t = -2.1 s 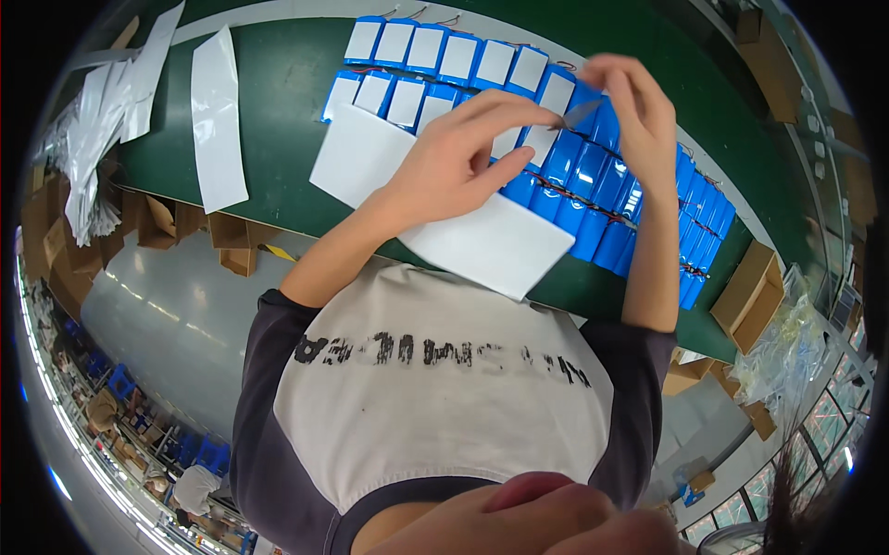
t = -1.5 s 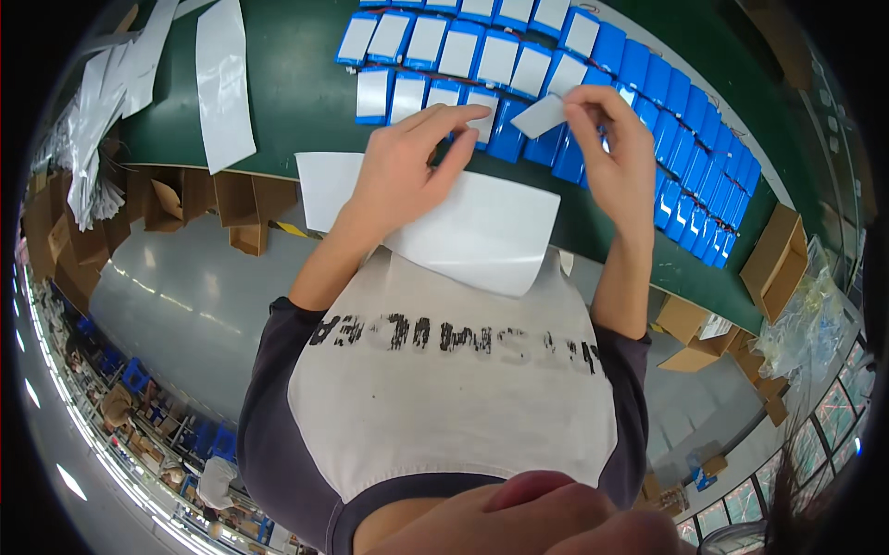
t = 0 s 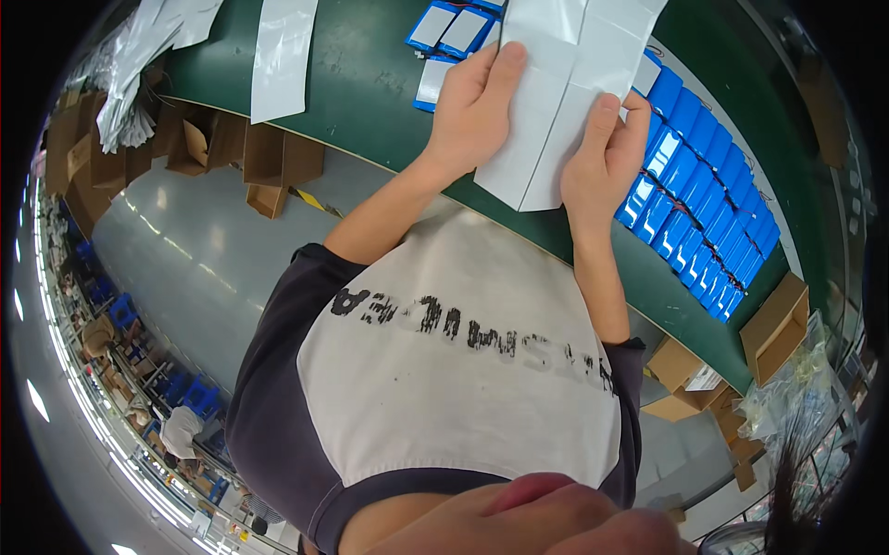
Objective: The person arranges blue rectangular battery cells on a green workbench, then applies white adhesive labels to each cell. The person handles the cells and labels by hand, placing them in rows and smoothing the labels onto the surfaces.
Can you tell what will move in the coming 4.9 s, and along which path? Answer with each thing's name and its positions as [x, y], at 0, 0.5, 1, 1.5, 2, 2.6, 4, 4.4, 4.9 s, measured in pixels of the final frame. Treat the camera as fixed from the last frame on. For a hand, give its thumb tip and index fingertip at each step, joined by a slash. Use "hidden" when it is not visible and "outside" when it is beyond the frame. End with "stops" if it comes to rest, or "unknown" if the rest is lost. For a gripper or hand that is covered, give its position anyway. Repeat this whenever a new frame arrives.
large white label backing sheet: [563, 83] [539, 78] [549, 85] [432, 52] [508, 254] [532, 232] [542, 211] [545, 202] [551, 199]
white adhesive label: hidden hidden hidden [631, 195] [615, 191] [647, 196] [661, 145] [666, 144] [674, 136]
left hand: [517, 50]/[539, 64] [525, 51]/[543, 64] [527, 43]/[526, 17] outside [548, 196]/[566, 183] [549, 177]/[587, 167] [580, 157]/[624, 154] [579, 150]/[626, 151] [589, 149]/[619, 144]
right hand: [600, 94]/[596, 92] [527, 121]/[568, 66] [534, 158]/[561, 86] [663, 180]/[668, 155] [610, 154]/[613, 152] [656, 178]/[651, 158] [652, 126]/[645, 103] [658, 125]/[653, 103] [691, 116]/[693, 89]

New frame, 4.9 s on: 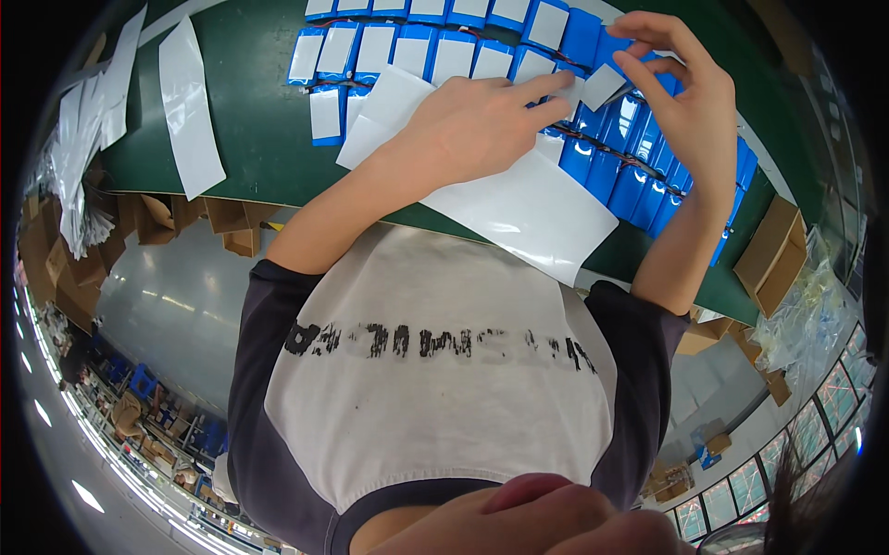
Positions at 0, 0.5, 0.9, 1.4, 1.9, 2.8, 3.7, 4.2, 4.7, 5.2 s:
large white label backing sheet: [486, 187] [488, 184] [494, 176] [496, 161] [500, 155] [525, 143] [502, 151] [496, 149] [493, 162] [487, 178]
white adhesive label: [603, 86] [607, 93] [644, 76] [602, 39] [612, 29] [663, 67] [655, 60] [636, 57] [612, 64] [612, 64]
left hand: [516, 123]/[547, 108] [515, 120]/[546, 105] [532, 114]/[560, 99] [541, 89]/[562, 68] [536, 90]/[577, 68] [573, 75]/[594, 61] [572, 80]/[584, 67] [567, 83]/[590, 64] [556, 116]/[602, 106] [541, 114]/[572, 103]
right hand: [619, 58]/[612, 25] [609, 87]/[608, 66] [655, 64]/[653, 49] [607, 27]/[608, 20] [610, 12]/[609, 10] [647, 62]/[640, 35] [644, 40]/[648, 39] [629, 38]/[634, 32] [641, 61]/[636, 40] [573, 129]/[595, 71]

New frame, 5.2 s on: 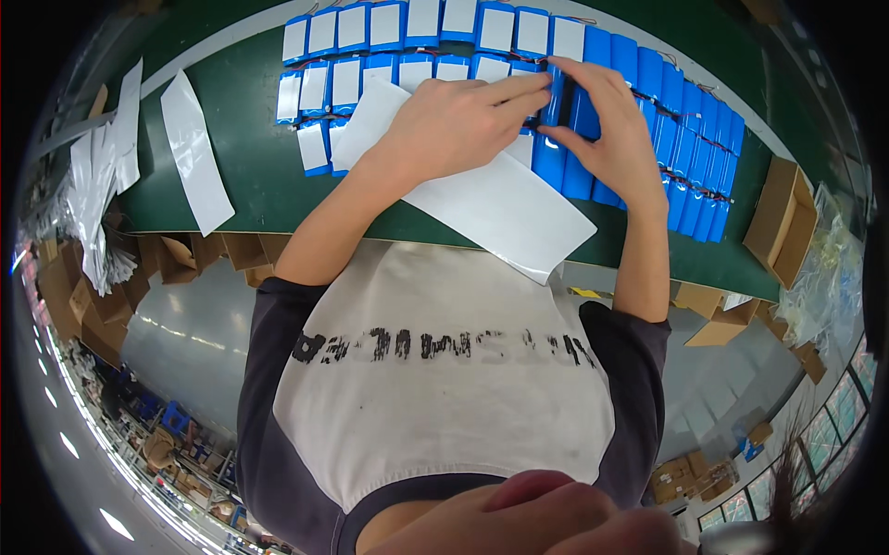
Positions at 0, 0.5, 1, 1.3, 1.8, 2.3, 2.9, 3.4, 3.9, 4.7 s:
large white label backing sheet: [469, 187] [423, 155] [311, 150] [446, 56] [448, 193] [414, 136] [383, 102] [410, 74] [426, 64] [312, 104]
left hand: [511, 117]/[539, 101] [315, 82]/[327, 98] outside/[364, 20] [349, 86]/[370, 54] [435, 172]/[434, 140] [385, 19]/outside outside [380, 33]/[425, 16] [383, 38]/[403, 23] [328, 43]/[320, 5]
right hand: [547, 127]/[553, 65] [551, 122]/[543, 83] [406, 167]/[404, 113] [454, 132]/[447, 112] [507, 152]/[496, 114] [497, 41]/[499, 6] [397, 48]/outside [494, 49]/outside [506, 107]/outside [609, 90]/[605, 88]

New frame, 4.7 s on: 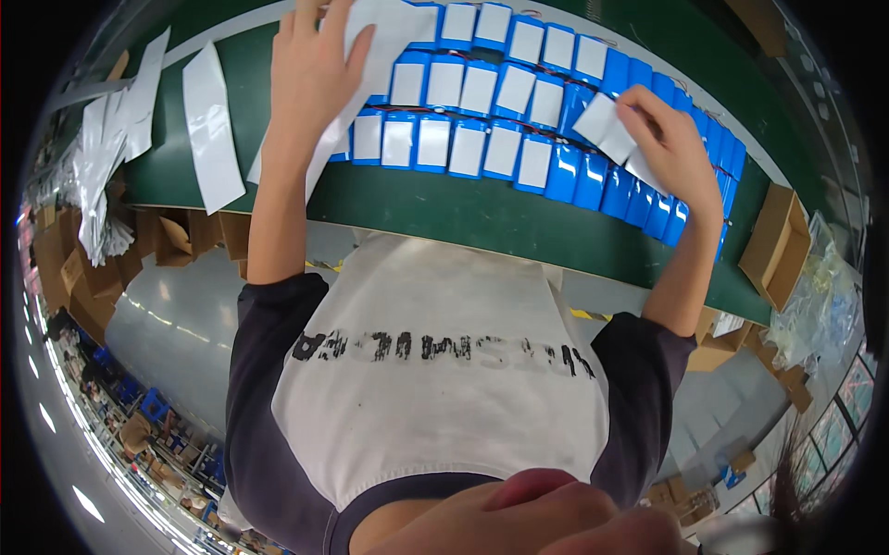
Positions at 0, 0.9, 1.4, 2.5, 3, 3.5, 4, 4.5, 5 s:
white adhesive label: [621, 142] [647, 133] [596, 197] [673, 176] [627, 103] [631, 133] [625, 134] [619, 135] [612, 137]
white adhesive label: hidden hidden hidden hidden hidden hidden [642, 219] [650, 202] [657, 184]
left hand: [366, 32]/outside [552, 141]/[571, 122] [519, 182]/[557, 172] [549, 207]/[581, 189] [583, 119]/[583, 98] [573, 187]/[592, 183] [575, 198]/[625, 207] [581, 187]/[611, 182] [575, 176]/[621, 173]
right hand: [625, 109]/[621, 108] [639, 86]/[636, 79] [576, 163]/[573, 153] [672, 154]/[673, 120] [636, 105]/[653, 78] [648, 124]/[646, 104] [630, 146]/[619, 128] [619, 119]/[648, 92] [629, 128]/[652, 104]

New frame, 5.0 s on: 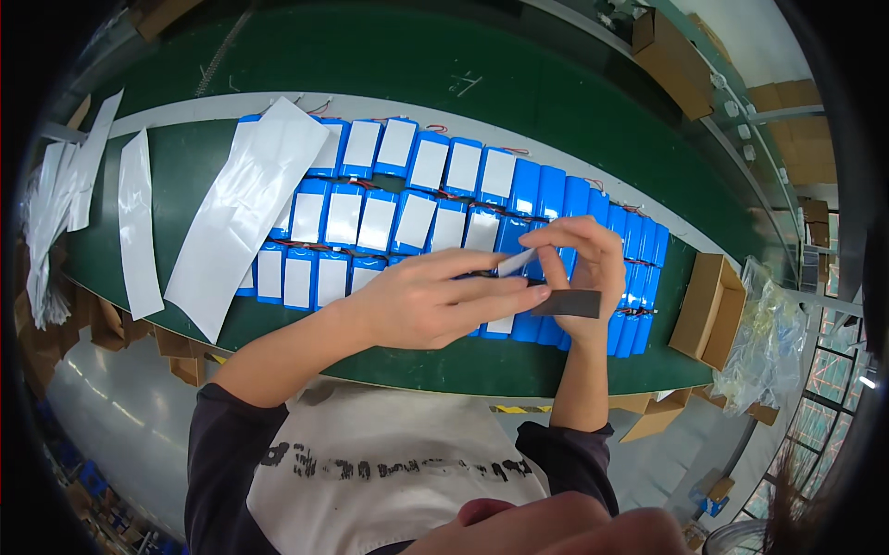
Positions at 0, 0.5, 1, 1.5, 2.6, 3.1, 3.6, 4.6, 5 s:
large white label backing sheet: [246, 215] [246, 215] [246, 215] [246, 215] [246, 215] [246, 215] [246, 215] [204, 198] [213, 166]
white adhesive label: [517, 261] [525, 228] [518, 236] [571, 218] [564, 232] [572, 171] [528, 179] [517, 169] [517, 169]
white adhesive label: [567, 302] [560, 281] [556, 275] [571, 304] hidden [512, 249] stops
left hand: [480, 305]/[526, 300] [473, 283]/[529, 273] [478, 284]/[525, 264] [478, 300]/[532, 292] [484, 296]/[528, 254] [484, 263]/[513, 218] [483, 272]/[507, 238] [166, 261]/[165, 234] [220, 238]/[204, 208]
right hand: [536, 246]/[559, 221] [537, 241]/[549, 216] [520, 252]/[550, 214] [579, 215]/[586, 200] [577, 222]/[562, 211] [573, 178]/[576, 169] [539, 178]/[545, 172] [523, 189]/[517, 136] [372, 147]/[375, 89]

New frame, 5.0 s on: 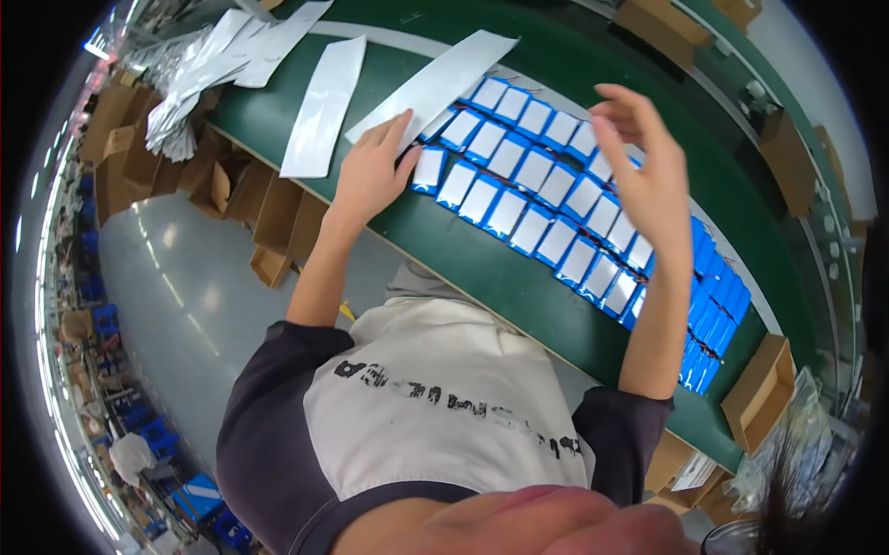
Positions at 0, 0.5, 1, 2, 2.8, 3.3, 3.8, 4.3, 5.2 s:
large white label backing sheet: [431, 90] [665, 74] [676, 117] [563, 98] [569, 139] stops
strip of white adhesive labels: hidden hidden hidden [696, 192] [686, 234] [724, 235] [695, 251] [730, 224] [680, 247]
left hand: [411, 146]/[410, 117] [586, 92]/[596, 75] [664, 43]/[681, 79] [538, 76]/[537, 54] [656, 220]/[677, 212] [654, 228]/[674, 216] [666, 223]/[692, 225] [665, 234]/[686, 238] [664, 247]/[658, 242]
right hand: [595, 124]/[602, 92] [691, 108]/[675, 86] [722, 119]/[762, 127] [713, 188]/[703, 176] [693, 218]/[690, 225] [727, 212]/[722, 211] [696, 233]/[690, 227] [736, 232]/[740, 209] [682, 250]/[695, 232]

